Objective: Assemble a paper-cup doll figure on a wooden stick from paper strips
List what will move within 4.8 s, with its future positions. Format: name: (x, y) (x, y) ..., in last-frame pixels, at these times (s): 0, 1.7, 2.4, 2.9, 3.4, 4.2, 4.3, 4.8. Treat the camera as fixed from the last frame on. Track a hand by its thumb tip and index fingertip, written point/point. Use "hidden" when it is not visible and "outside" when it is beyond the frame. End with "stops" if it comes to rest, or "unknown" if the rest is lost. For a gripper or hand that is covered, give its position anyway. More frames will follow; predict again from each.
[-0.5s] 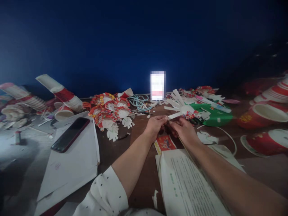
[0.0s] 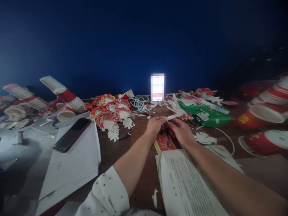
red and white paper-cup figure with fanned strips: (179, 112) (176, 102) (175, 102) (176, 101) (178, 102) (176, 102) (177, 101) (174, 100)
left hand: (168, 118)/(167, 120) (166, 105)/(163, 107) (166, 105)/(163, 106) (167, 105)/(164, 107) (164, 106)/(164, 108) unknown
right hand: (166, 122)/(167, 123) (164, 108)/(164, 111) (164, 109)/(162, 110) (165, 108)/(165, 112) (165, 109)/(165, 112) stops

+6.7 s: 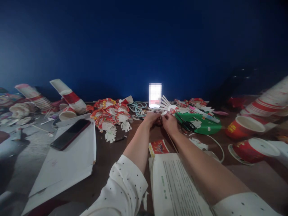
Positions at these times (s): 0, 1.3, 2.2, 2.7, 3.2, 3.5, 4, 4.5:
red and white paper-cup figure with fanned strips: (169, 107) (162, 109) (156, 110) (156, 110) (163, 108) (170, 106) (172, 108) (168, 108)
right hand: (162, 115)/(162, 119) (162, 115)/(160, 116) (161, 115)/(160, 114) (161, 114)/(161, 113) (162, 113)/(161, 114) (161, 114)/(161, 115) (162, 113)/(162, 117) (163, 114)/(163, 117)

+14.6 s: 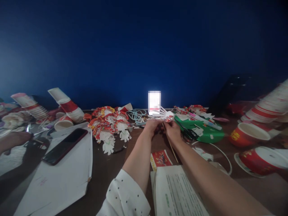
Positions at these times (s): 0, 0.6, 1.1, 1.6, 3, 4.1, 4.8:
left hand: (166, 120)/(163, 122) (164, 120)/(163, 122) (163, 119)/(162, 121) (162, 116)/(162, 120) (161, 117)/(161, 119) (158, 111)/(156, 117) (155, 115)/(155, 117)

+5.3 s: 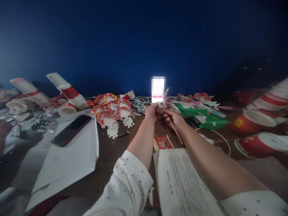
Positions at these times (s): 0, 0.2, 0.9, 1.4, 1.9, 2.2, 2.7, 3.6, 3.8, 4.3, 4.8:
red and white paper-cup figure with fanned strips: (166, 101) (172, 102) (176, 101) (174, 101) (173, 102) (174, 101) (176, 101) (177, 102) (176, 102) (176, 104) (173, 103)
left hand: (158, 103)/(157, 104) (162, 105)/(162, 106) (164, 103)/(163, 106) (164, 103)/(164, 107) (162, 104)/(161, 107) (164, 105)/(164, 108) (166, 106)/(166, 108) (167, 107)/(166, 110) (167, 107)/(166, 109) (167, 108)/(166, 110) (165, 108)/(163, 108)
right hand: (162, 110)/(164, 108) (163, 109)/(164, 107) (164, 107)/(162, 107) (165, 108)/(161, 108) (164, 109)/(163, 108) (166, 106)/(164, 107) (167, 106)/(166, 107) (170, 105)/(170, 107) (170, 105)/(170, 107) (170, 106)/(169, 109) (166, 109)/(165, 110)

